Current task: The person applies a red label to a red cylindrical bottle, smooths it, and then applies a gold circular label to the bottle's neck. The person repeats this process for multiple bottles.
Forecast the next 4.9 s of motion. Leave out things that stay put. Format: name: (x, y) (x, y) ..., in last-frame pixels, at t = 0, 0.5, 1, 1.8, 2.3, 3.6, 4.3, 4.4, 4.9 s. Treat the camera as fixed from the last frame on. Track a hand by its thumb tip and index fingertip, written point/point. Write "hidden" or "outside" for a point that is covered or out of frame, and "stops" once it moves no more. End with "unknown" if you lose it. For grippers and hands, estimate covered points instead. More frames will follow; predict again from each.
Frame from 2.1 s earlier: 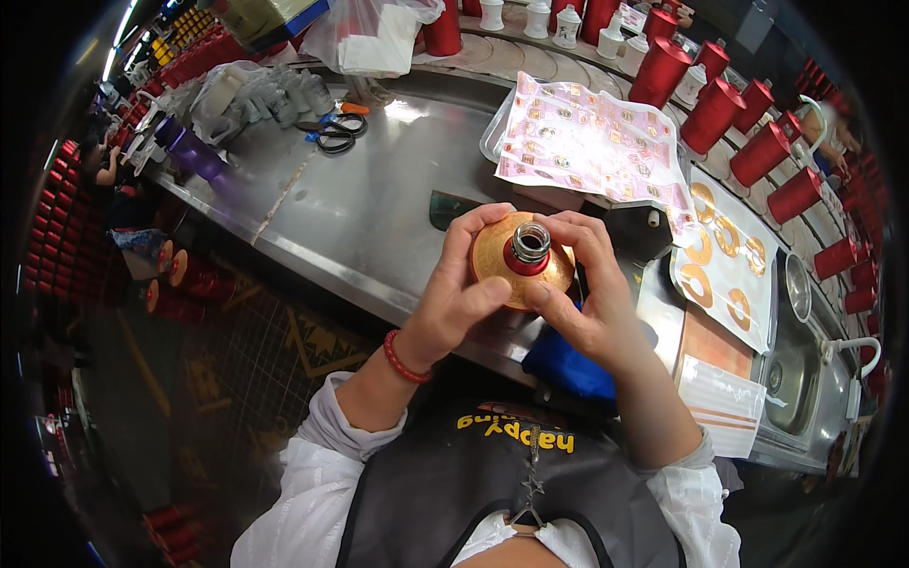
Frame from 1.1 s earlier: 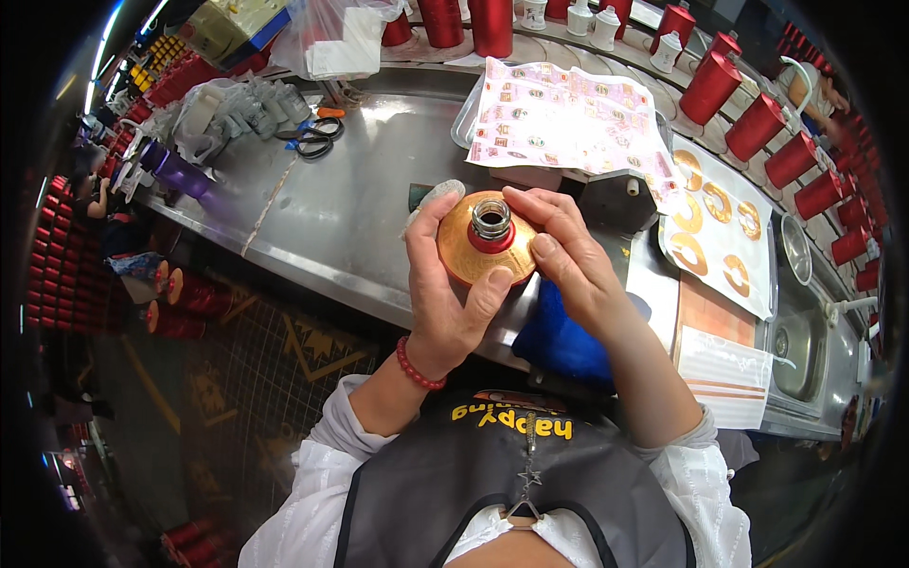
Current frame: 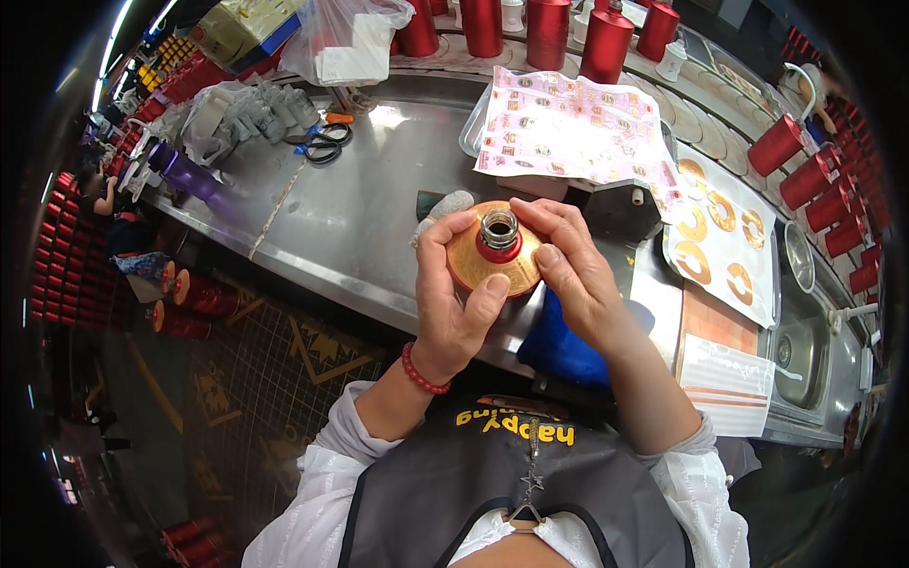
green plastic scraper: hidden hidden hidden hidden hidden (512, 278) (589, 219) (558, 208) (559, 219)
left hand: (501, 278)/(469, 215) (495, 282)/(467, 215) (463, 285)/(456, 227) (463, 223)/(497, 207) (497, 213)/(519, 203) (520, 315)/(444, 204) (492, 320)/(458, 192) (520, 318)/(464, 196) (509, 312)/(455, 195)
right hand: (540, 251)/(514, 208) (515, 289)/(518, 204) (509, 291)/(515, 206) (517, 283)/(510, 214) (517, 289)/(517, 210) (542, 306)/(530, 293) (573, 190)/(579, 175) (551, 195)/(553, 179) (541, 194)/(546, 180)

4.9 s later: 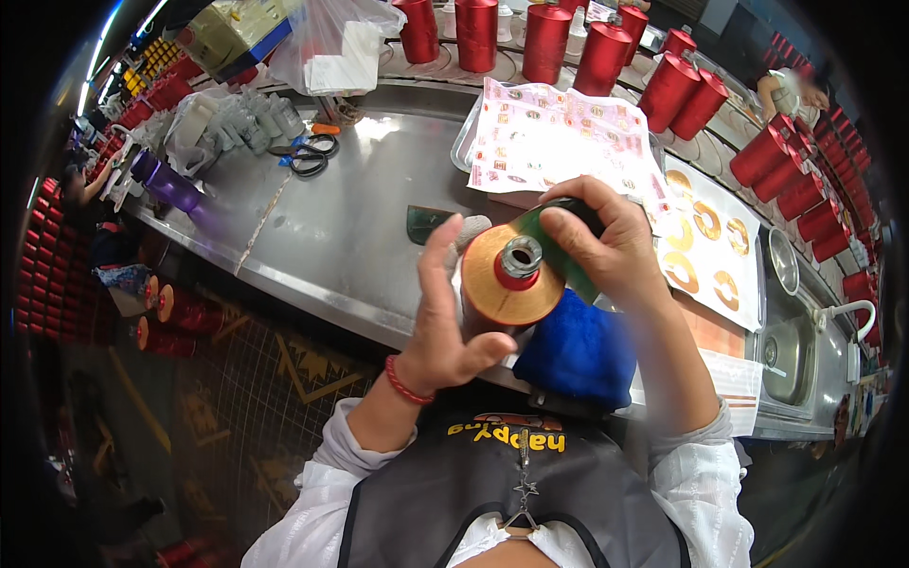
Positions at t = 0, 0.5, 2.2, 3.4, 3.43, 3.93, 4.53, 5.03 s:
red cylindrical bottle: (508, 285) (512, 281) (494, 272) (494, 265) (495, 265) (495, 268) (492, 272) (492, 277)
green plastic scraper: (560, 239) (545, 211) hidden hidden hidden hidden hidden (510, 182)
left hand: (514, 333)/(454, 213) (502, 319)/(494, 222) (484, 296)/(467, 210) (506, 317)/(508, 303) (513, 317)/(520, 301) (459, 270)/(448, 241) (501, 318)/(445, 237) (501, 321)/(471, 218)
right hand: (542, 214)/(545, 198) (523, 202)/(522, 183) (510, 313)/(530, 220) (493, 313)/(515, 211) (494, 311)/(516, 210) (487, 322)/(517, 214) (556, 268)/(566, 198) (488, 189)/(483, 170)

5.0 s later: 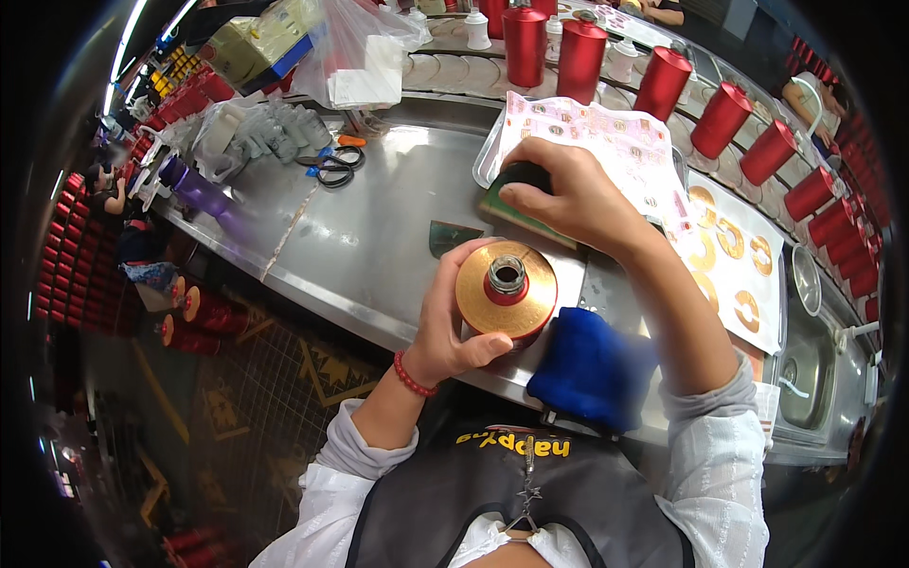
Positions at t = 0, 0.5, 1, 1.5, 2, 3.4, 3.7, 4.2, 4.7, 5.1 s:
red cylindrical bottle: (504, 297) (513, 290) (513, 277) (510, 283) (511, 300) (500, 286) (603, 352) (622, 322) (626, 323) (630, 322)
green plastic scraper: (523, 203) (571, 268) (500, 337) (576, 272) (539, 235) (624, 330) (688, 346) hidden hidden hidden
left hand: (510, 342)/(487, 238) (535, 340)/(479, 234) (549, 312)/(463, 238) (546, 320)/(469, 242) (542, 352)/(480, 249) (528, 308)/(471, 204) (639, 298)/(617, 273) (622, 282)/(594, 239) (601, 320)/(590, 277) (602, 330)/(591, 286)
right hand: (501, 211)/(497, 190) (565, 269)/(568, 247) (532, 355)/(514, 342) (563, 260)/(572, 247) (524, 234)/(531, 219) (617, 337)/(625, 307) (692, 352)/(680, 324) (735, 322)/(730, 303) (688, 183)/(669, 172) (635, 130)/(622, 116)

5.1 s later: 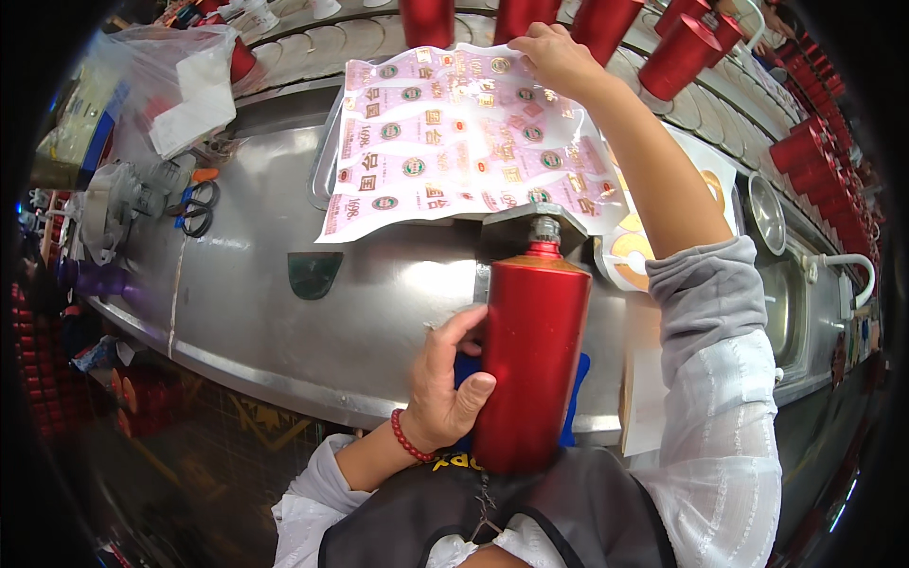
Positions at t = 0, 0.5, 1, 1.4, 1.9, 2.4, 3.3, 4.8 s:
red cylindrical bottle: (531, 355) (525, 357) (527, 358) (527, 360) (527, 358) (525, 361) (526, 365) (527, 374)
gold-lettered label decal: (497, 67) (512, 64) (525, 61) (532, 49) (625, 103) (662, 511) (665, 223) (530, 371)
left hand: (491, 381)/(476, 309) (496, 385)/(479, 312) (490, 379)/(473, 310) (489, 376)/(475, 310) (516, 467)/(474, 349) (520, 447)/(484, 355) (496, 432)/(472, 335) (519, 435)/(487, 348)
right hand: (527, 64)/(507, 50) (500, 64)/(497, 44) (560, 69)/(574, 67) (562, 34)/(568, 32) (633, 53)/(656, 57) (725, 505)/(757, 467) (702, 173)/(707, 172) (550, 279)/(572, 268)

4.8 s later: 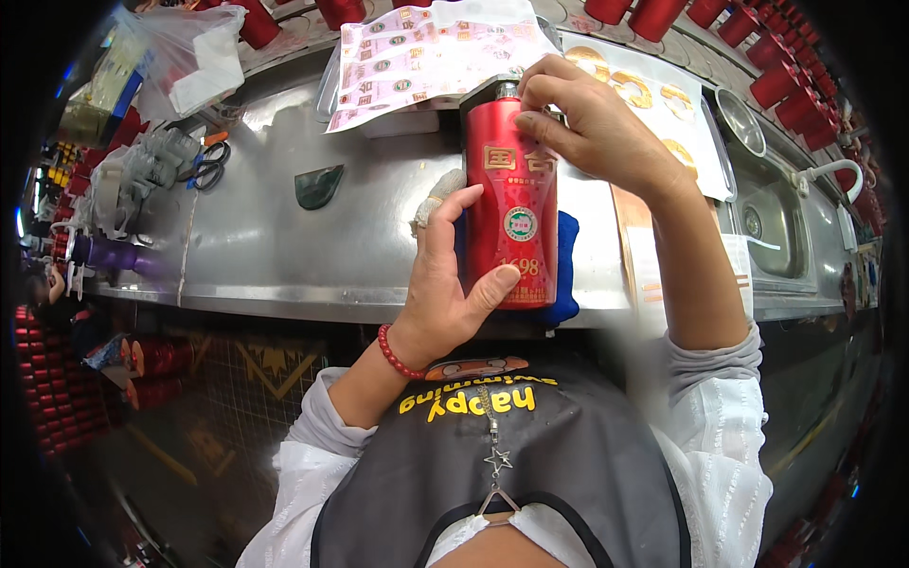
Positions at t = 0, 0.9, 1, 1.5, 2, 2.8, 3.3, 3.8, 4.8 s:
left hand: (516, 268)/(474, 189) (523, 216)/(507, 136) (522, 219)/(507, 139) (522, 228)/(507, 147) (513, 283)/(501, 155) (520, 268)/(509, 156) (513, 271)/(500, 150) (504, 287)/(499, 152) (318, 187)/(307, 173)
right hand: (518, 119)/(537, 115) (529, 197)/(523, 129) (527, 205)/(522, 135) (531, 214)/(529, 141) (535, 248)/(534, 169) (528, 236)/(531, 154) (540, 243)/(549, 150) (539, 305)/(555, 155) (518, 144)/(530, 138)

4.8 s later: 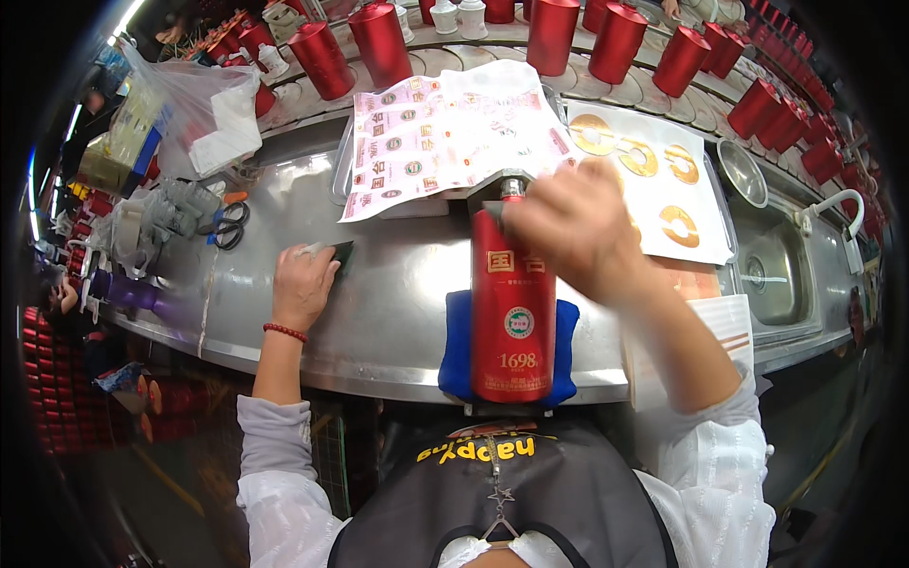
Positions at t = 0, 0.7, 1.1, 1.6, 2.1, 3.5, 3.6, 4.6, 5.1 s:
green plastic scraper: (500, 216) (551, 267) (581, 317) (547, 359) (551, 291) hidden hidden hidden hidden
dark green plastic scraper: (338, 258) (480, 260) (449, 320) (490, 359) (487, 286) hidden hidden (437, 301) (437, 301)
thin gold strip decal: hidden hidden hidden hidden hidden (714, 357) (714, 356) (607, 376) (516, 385)
left hand: (334, 263)/(324, 249) (470, 249)/(466, 241) (455, 303)/(452, 277) (490, 339)/(490, 312) (492, 267)/(487, 244) (402, 274)/(400, 255) (402, 276)/(398, 256) (566, 430)/(566, 372) (488, 384)/(479, 385)
right hand: (519, 250)/(529, 246) (549, 242)/(553, 226) (579, 295)/(589, 268) (547, 341)/(555, 314) (542, 272)/(548, 245) (690, 376)/(688, 360) (691, 374)/(689, 358) (628, 400)/(630, 397) (539, 387)/(557, 380)

